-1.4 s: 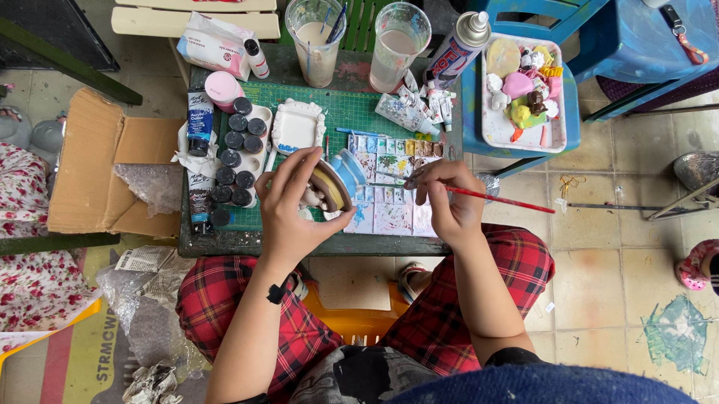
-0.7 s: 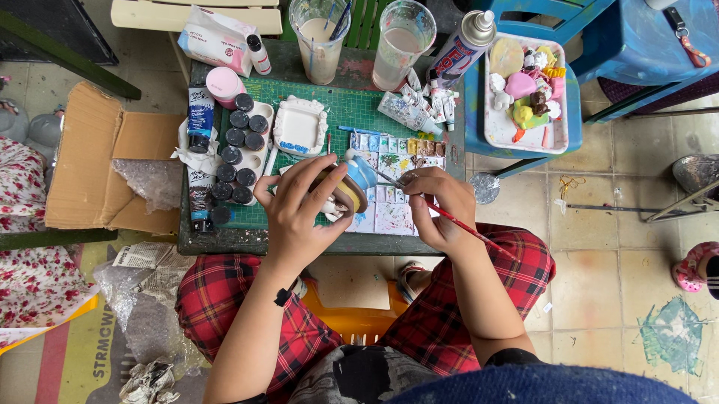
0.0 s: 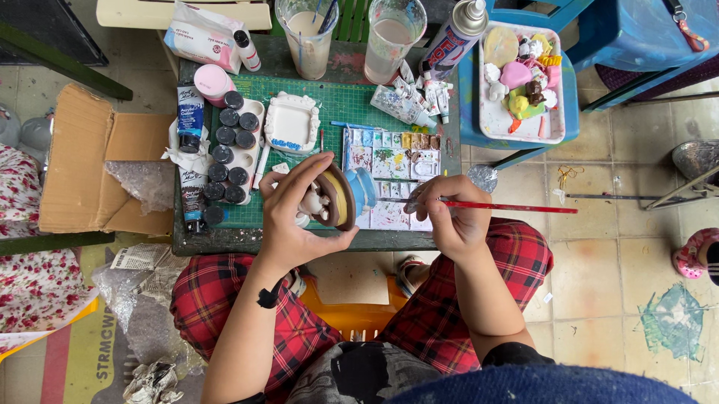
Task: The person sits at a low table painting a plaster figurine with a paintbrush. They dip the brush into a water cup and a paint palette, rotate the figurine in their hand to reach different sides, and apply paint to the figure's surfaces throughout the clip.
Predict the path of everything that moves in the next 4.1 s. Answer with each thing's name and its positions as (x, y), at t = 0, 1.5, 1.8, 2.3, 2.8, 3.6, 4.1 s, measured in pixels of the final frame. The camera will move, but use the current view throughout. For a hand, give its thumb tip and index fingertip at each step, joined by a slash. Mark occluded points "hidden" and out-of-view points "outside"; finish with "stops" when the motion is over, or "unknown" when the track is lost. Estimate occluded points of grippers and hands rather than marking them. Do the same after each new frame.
left hand: (352, 227)/(327, 159) (350, 240)/(332, 166) (351, 240)/(334, 168) (353, 238)/(334, 167) (349, 223)/(322, 156) (281, 163)/(341, 162) (296, 179)/(357, 172)
right hand: (433, 198)/(430, 199) (400, 209)/(401, 211) (400, 208)/(403, 211) (417, 208)/(416, 212) (459, 175)/(470, 169) (431, 168)/(433, 162) (422, 177)/(428, 176)

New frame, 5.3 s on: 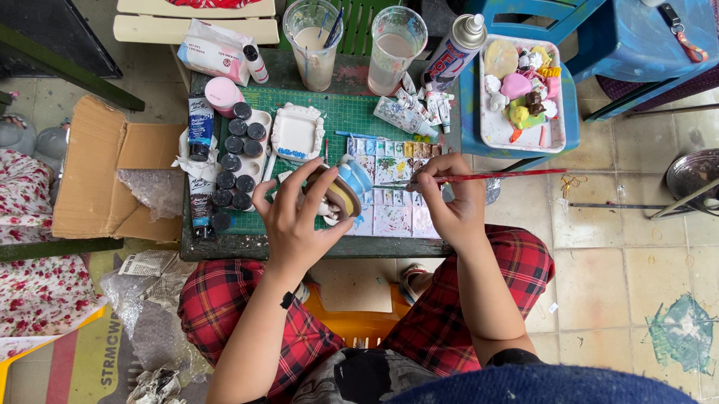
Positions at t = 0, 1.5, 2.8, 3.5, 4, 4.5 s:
left hand: (351, 215)/(333, 173) (355, 212)/(340, 195) (279, 167)/(339, 170) (286, 168)/(343, 173) (300, 171)/(347, 173) (312, 179)/(343, 175)
right hand: (424, 176)/(430, 177) (429, 180)/(439, 177) (459, 146)/(440, 153) (340, 246)/(373, 197) (339, 239)/(377, 195) (333, 238)/(374, 193)

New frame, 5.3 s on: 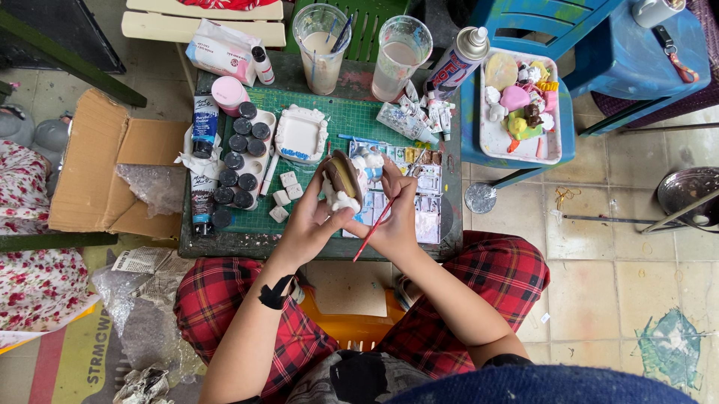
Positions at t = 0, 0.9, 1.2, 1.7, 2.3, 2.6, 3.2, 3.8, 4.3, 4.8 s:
left hand: (349, 211)/(333, 159) (311, 166)/(299, 159) (313, 169)/(292, 154) (312, 177)/(278, 140) (299, 184)/(272, 136) (318, 191)/(273, 137) (312, 175)/(273, 141) (305, 168)/(279, 141) (288, 165)/(291, 142) (274, 209)/(276, 142)
right hand: (341, 219)/(387, 189) (343, 204)/(357, 203) (342, 205)/(358, 205) (342, 209)/(359, 208) (347, 212)/(366, 214) (351, 205)/(368, 207) (347, 203)/(364, 205) (349, 201)/(365, 204) (351, 206)/(368, 210) (342, 232)/(361, 232)

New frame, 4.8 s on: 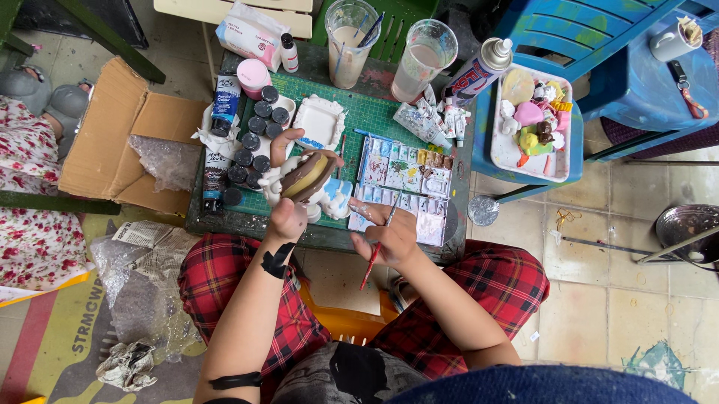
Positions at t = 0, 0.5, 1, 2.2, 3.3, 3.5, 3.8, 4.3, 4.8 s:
left hand: (292, 198)/(299, 134) (294, 198)/(296, 133) (253, 153)/(307, 132) (313, 168)/(318, 130) (291, 157)/(326, 141) (296, 160)/(327, 145) (293, 159)/(326, 145) (231, 157)/(273, 133) (233, 157)/(272, 134)
right hand: (352, 230)/(371, 232) (352, 229)/(369, 233) (387, 192)/(411, 201) (359, 208)/(374, 206) (455, 174)/(463, 171) (438, 170)/(450, 168) (455, 171)/(458, 166) (417, 157)/(415, 157) (402, 165)/(407, 165)

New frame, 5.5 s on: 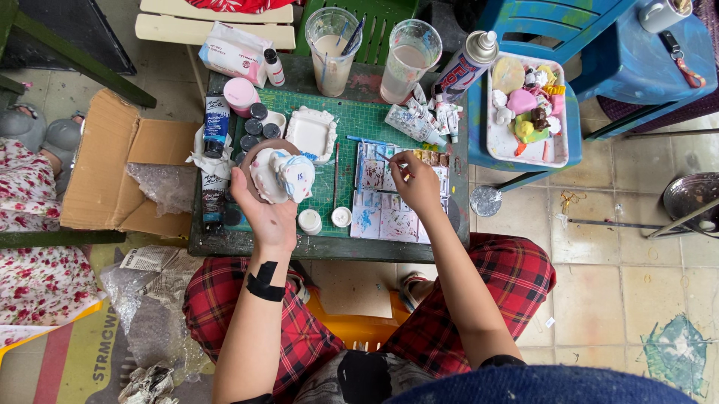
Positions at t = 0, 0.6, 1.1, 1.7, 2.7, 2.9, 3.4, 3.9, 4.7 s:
left hand: (231, 173)/(266, 146) (243, 169)/(276, 146) (271, 166)/(305, 154) (299, 165)/(338, 165) (297, 165)/(334, 161) (300, 167)/(338, 164) (296, 165)/(334, 162) (289, 165)/(328, 161) (226, 167)/(267, 148)
right hand: (391, 164)/(393, 163) (386, 163)/(389, 161) (429, 172)/(430, 171) (421, 212)/(418, 208) (398, 230)/(394, 229) (410, 219)/(404, 217) (403, 227)/(400, 223) (398, 225)/(395, 223) (455, 149)/(446, 154)

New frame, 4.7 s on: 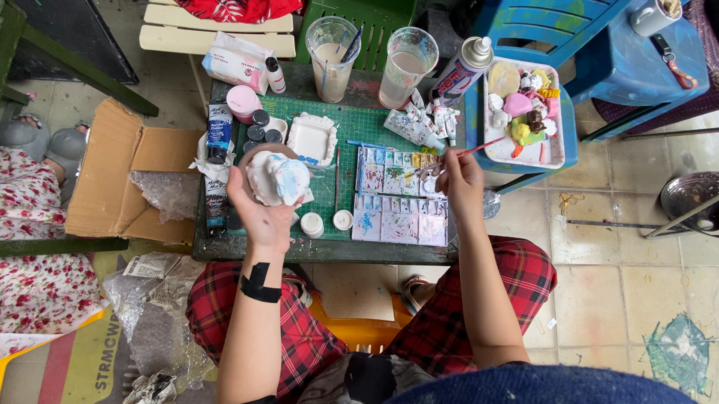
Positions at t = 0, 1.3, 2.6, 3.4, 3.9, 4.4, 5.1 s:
left hand: (230, 172)/(269, 153) (214, 180)/(255, 154) (226, 177)/(265, 153) (217, 176)/(258, 153) (216, 174)/(255, 150) (220, 173)/(260, 149) (224, 172)/(265, 149)
right hand: (452, 151)/(443, 156) (342, 40)/(343, 34) outside (392, 2)/outside (447, 71)/(458, 62) (416, 157)/(416, 153) (398, 163)/(395, 166)

